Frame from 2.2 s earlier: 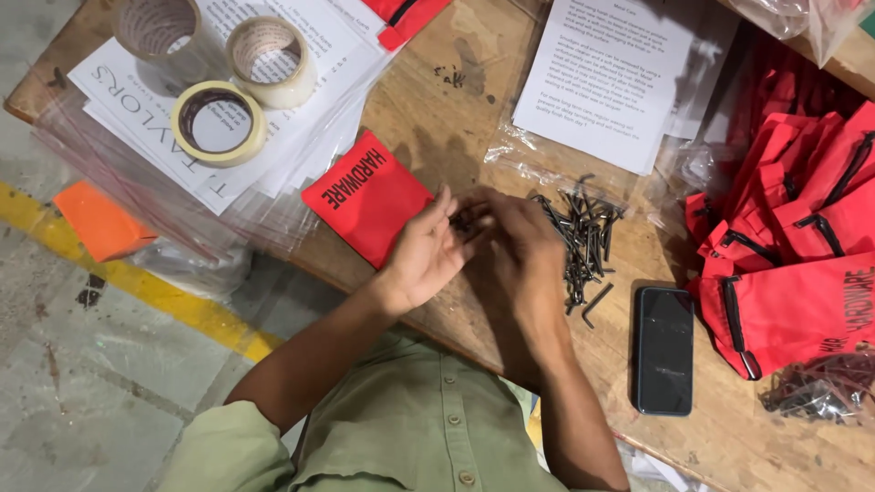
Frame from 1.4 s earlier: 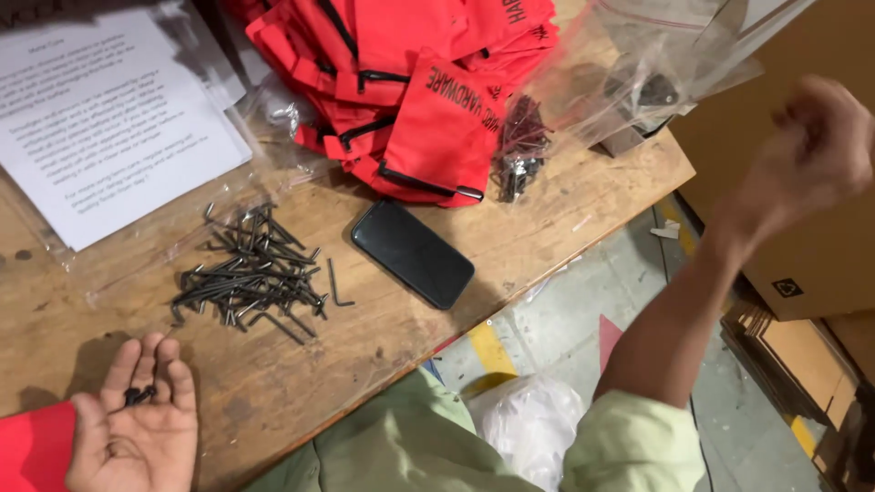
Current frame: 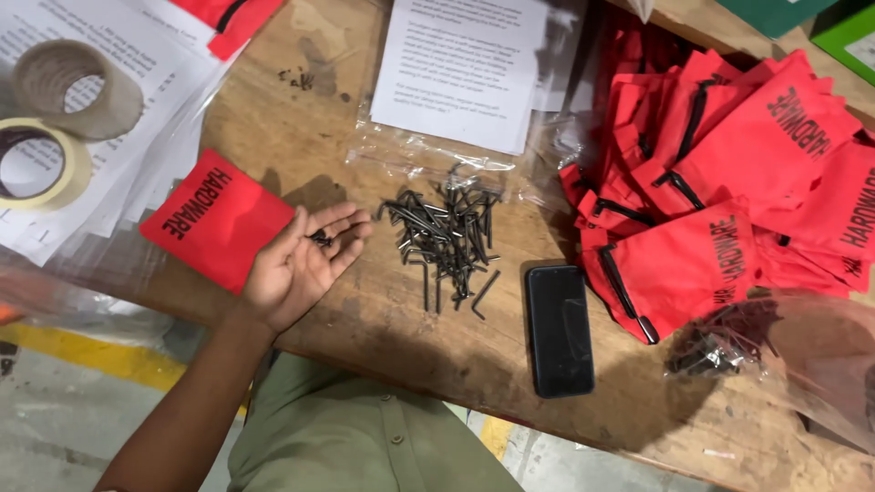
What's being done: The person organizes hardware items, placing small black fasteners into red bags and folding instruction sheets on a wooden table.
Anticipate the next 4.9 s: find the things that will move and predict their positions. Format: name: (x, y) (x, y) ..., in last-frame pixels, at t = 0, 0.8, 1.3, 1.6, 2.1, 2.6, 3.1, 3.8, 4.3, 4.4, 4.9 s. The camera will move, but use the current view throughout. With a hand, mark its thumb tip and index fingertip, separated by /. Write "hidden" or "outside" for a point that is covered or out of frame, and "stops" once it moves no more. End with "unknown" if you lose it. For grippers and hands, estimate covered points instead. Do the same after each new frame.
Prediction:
small bunch of black screws: (320, 238) (320, 236) (322, 236) (321, 235) (316, 235) (318, 242) (345, 251) (351, 248) (362, 249) (362, 250) (371, 261)
left hand: (296, 207)/(349, 208) (296, 206)/(348, 207) (303, 212)/(351, 208) (305, 213)/(350, 207) (299, 213)/(347, 205) (277, 208)/(352, 203) (296, 213)/(378, 217) (303, 206)/(391, 217) (314, 207)/(398, 217) (315, 209)/(397, 217) (326, 216)/(404, 228)

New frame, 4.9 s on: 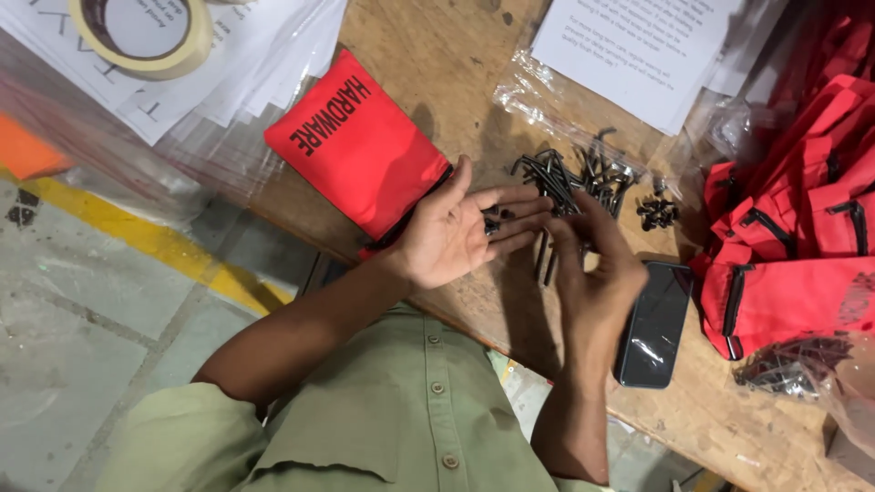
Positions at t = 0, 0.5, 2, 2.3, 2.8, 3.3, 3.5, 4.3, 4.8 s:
right hand: (559, 226)/(579, 201) (659, 222)/(675, 211) (668, 213)/(673, 204) (662, 221)/(671, 216) (536, 228)/(539, 206) (516, 229)/(521, 207) (529, 220)/(531, 201) (526, 232)/(540, 198) (518, 229)/(529, 189)

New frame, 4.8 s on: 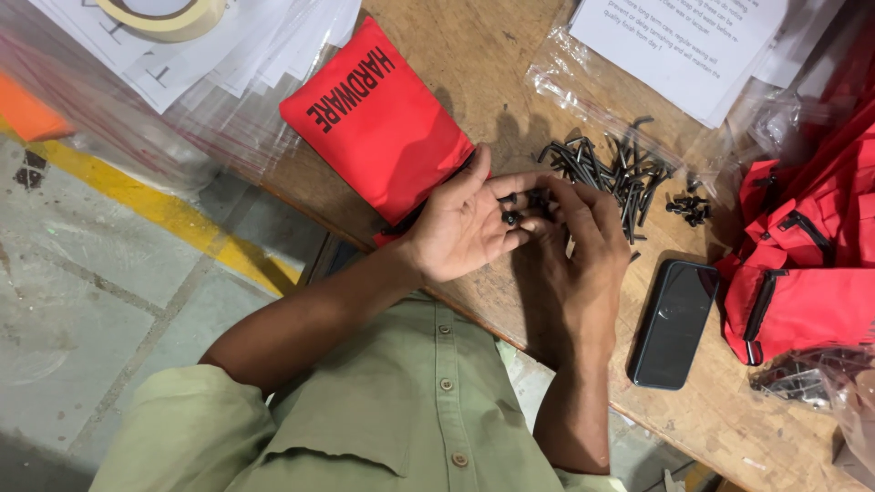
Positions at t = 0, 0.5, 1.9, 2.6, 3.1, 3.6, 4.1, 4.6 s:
red HARDWARE zip pouch: (379, 123) (379, 123) (398, 121) (427, 137) (450, 143) (438, 116) stops
small bunch of black screws: (522, 206) (521, 206) (512, 218) (487, 205) (489, 195) hidden hidden hidden
left hand: (478, 145)/(555, 182) (485, 147)/(560, 177) (440, 186)/(432, 177) (464, 180)/(461, 166) (456, 166)/(458, 157) (463, 171)/(471, 153) (426, 210)/(422, 167) (402, 196)/(410, 157)
right hand: (536, 220)/(552, 179) (561, 222)/(577, 191) (559, 195)/(502, 184) (541, 167)/(483, 171) (581, 164)/(473, 154) (525, 162)/(476, 146) (445, 237)/(434, 203) (437, 224)/(431, 203)

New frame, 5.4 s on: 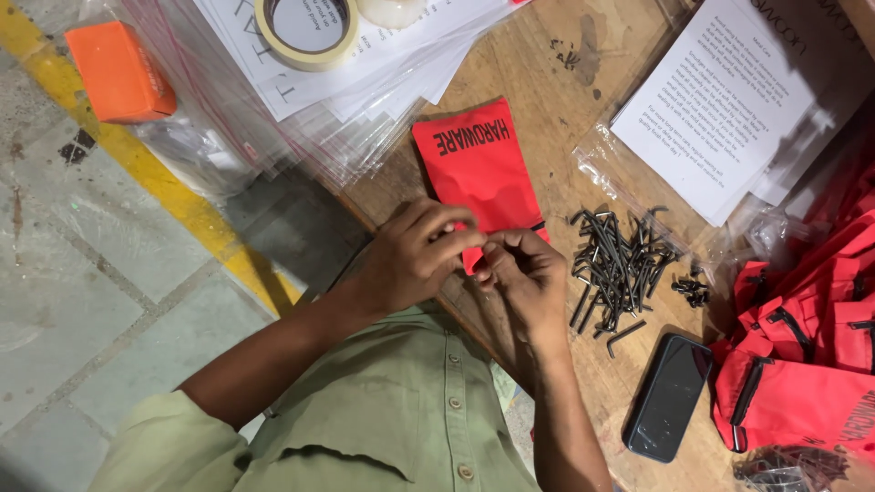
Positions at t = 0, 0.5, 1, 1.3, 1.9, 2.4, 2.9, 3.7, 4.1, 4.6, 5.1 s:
red HARDWARE zip pouch: (479, 180) (479, 184) (466, 188) (498, 185) outside outside outside stops
left hand: (461, 253)/(465, 248) (462, 263)/(444, 272) (425, 252)/(417, 266) (463, 264)/(454, 271) (457, 262)/(463, 255) (453, 251)/(458, 244) (457, 251)/(463, 241) (459, 249)/(469, 239) (456, 248)/(467, 239) stops
right hand: (493, 245)/(483, 242) (496, 248)/(491, 253) (610, 215)/(605, 218) (549, 218)/(575, 179) outside outside (604, 171)/(653, 107) (710, 235)/(736, 195) (689, 271)/(732, 207) (746, 237)/(777, 221) (696, 240)/(752, 206)

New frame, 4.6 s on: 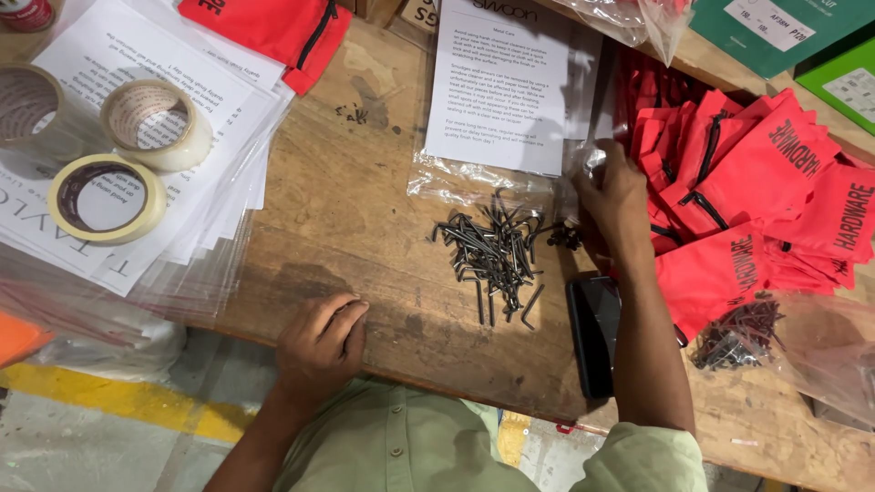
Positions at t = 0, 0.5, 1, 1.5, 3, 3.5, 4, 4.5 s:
white Swoon instruction sheet: (500, 85) (500, 85) (500, 85) (493, 74) (480, 216) (383, 298) (374, 277) (355, 241)
left hand: (359, 314)/(361, 305) (358, 315)/(362, 305) (360, 317)/(361, 304) (361, 318)/(363, 306) (367, 320)/(361, 299) (321, 286)/(308, 240) (309, 266)/(272, 210) (271, 251)/(235, 192)
right hand: (579, 169)/(590, 147) (541, 195)/(567, 146) (516, 149)/(519, 146) (486, 170)/(473, 170) (457, 287)/(462, 279) (376, 393)/(375, 358) (506, 278)/(541, 226) (429, 233)/(429, 205)

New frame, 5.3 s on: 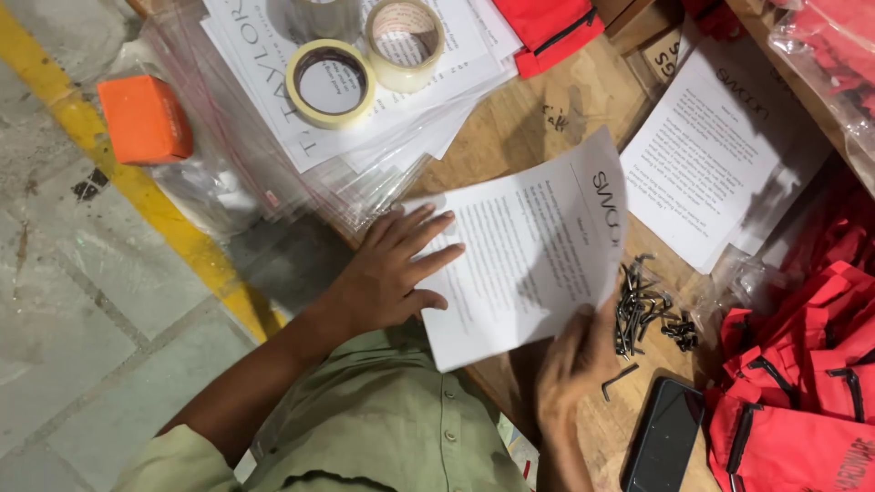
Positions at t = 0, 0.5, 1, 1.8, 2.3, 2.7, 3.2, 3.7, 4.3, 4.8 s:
white Swoon instruction sheet: (520, 253) (529, 255) (503, 258) (502, 259) (504, 254) (483, 256) (482, 255) (477, 255) (482, 247) (474, 250)
left hand: (450, 308)/(461, 249) (458, 306)/(462, 268) (457, 297)/(439, 212) (456, 296)/(448, 237) (467, 278)/(461, 233) (471, 279)/(520, 272) (437, 250)/(512, 218) (479, 257)/(513, 215) (441, 251)/(512, 228) (471, 260)/(516, 252)
right hand: (580, 315)/(595, 287) (574, 307)/(592, 285) (511, 325)/(508, 291) (523, 323)/(504, 294) (540, 315)/(518, 282) (532, 330)/(535, 299) (538, 269)/(546, 236) (483, 314)/(474, 289) (525, 317)/(550, 258) (531, 303)/(536, 252)

